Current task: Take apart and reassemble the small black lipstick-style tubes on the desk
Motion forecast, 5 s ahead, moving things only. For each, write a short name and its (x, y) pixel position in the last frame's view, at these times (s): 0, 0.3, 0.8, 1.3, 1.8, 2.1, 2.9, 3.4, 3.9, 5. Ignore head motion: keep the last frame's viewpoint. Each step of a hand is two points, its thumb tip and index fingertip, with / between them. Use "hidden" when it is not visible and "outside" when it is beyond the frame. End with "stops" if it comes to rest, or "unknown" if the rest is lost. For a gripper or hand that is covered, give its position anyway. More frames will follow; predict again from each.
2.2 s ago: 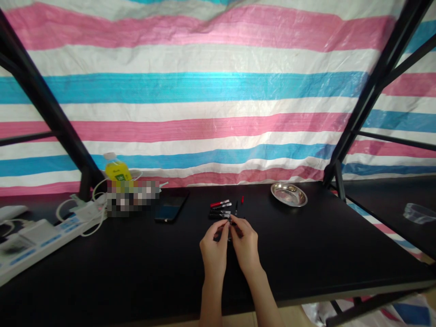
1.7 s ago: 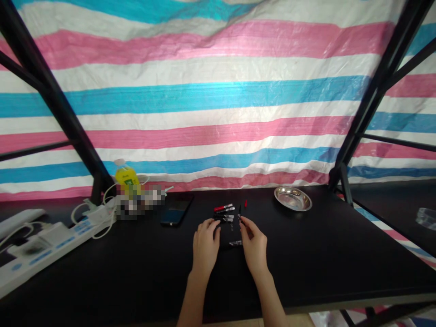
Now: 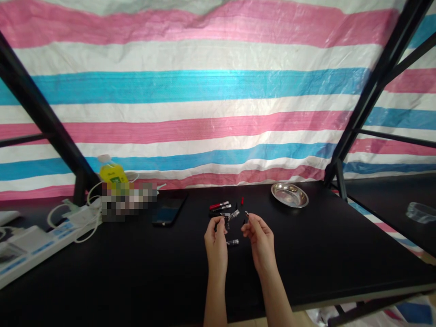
black tube with silver end: (230, 217) (229, 221) (234, 226) (237, 222) (235, 222) (235, 221) (229, 227) (228, 237) (237, 236) (237, 236)
left hand: (223, 219)/(226, 222) (221, 221)/(224, 225) (227, 224)/(230, 228) (232, 221)/(230, 221) (228, 220)/(226, 221) (230, 221)/(226, 219) (217, 226)/(217, 227) (212, 236)/(216, 238) (229, 226)/(228, 218) (233, 229)/(236, 226)
right hand: (250, 217)/(249, 217) (244, 219)/(242, 221) (245, 219)/(241, 211) (246, 220)/(252, 214) (247, 220)/(250, 221) (250, 218)/(252, 220) (243, 222)/(243, 225) (243, 230)/(241, 236) (243, 224)/(247, 217) (244, 229)/(241, 228)

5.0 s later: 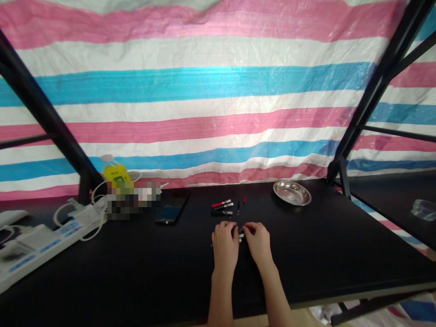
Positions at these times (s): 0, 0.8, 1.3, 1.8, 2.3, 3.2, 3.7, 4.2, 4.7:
small black tip insert: hidden hidden hidden hidden (250, 219) (246, 218) (244, 217) (240, 221) (238, 225)
tiny metal spring: hidden hidden hidden (239, 209) (247, 218) (241, 216) (242, 216) (234, 220) (232, 224)
left hand: (235, 228)/(238, 224) (240, 228)/(244, 231) (241, 229)/(244, 230) (237, 215)/(240, 209) (248, 217)/(246, 217) (239, 214)/(237, 215) (241, 216)/(239, 215) (223, 227)/(227, 220) (223, 234)/(224, 233)
right hand: (246, 227)/(244, 226) (250, 230)/(244, 229) (253, 229)/(246, 226) (255, 222)/(251, 222) (254, 217)/(251, 215) (251, 216)/(250, 213) (246, 218)/(245, 215) (242, 222)/(242, 220) (239, 225)/(238, 224)

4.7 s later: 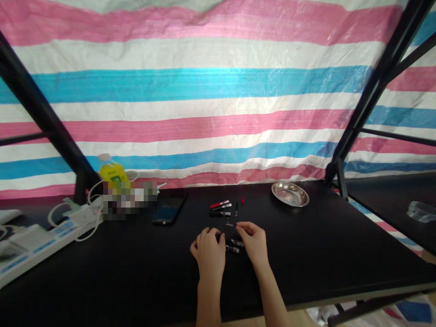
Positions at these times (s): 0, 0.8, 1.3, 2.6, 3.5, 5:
black tube with silver end: (220, 213) (212, 222) (214, 207) (232, 219) (231, 226) hidden
small black tip insert: (235, 226) (244, 217) (244, 215) hidden hidden hidden
tiny metal spring: (230, 224) (239, 214) (240, 212) hidden hidden hidden
left hand: (220, 235)/(222, 234) (208, 224)/(212, 221) (218, 207)/(217, 204) (232, 223)/(236, 217) (226, 230)/(231, 224) (236, 214)/(239, 211)
right hand: (236, 226)/(236, 225) (248, 218)/(249, 217) (248, 218)/(249, 217) (246, 216)/(244, 213) (239, 226)/(236, 220) (239, 206)/(238, 200)

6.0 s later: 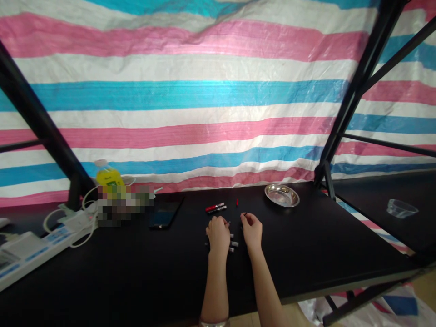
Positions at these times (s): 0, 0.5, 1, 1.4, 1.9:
small black tip insert: (244, 215) (238, 214) stops
tiny metal spring: (229, 223) (231, 212) (234, 212) hidden hidden
left hand: (227, 224)/(227, 225) (228, 212)/(232, 212) (232, 213)/(236, 211) (233, 215)/(238, 212) (230, 212)/(230, 209)

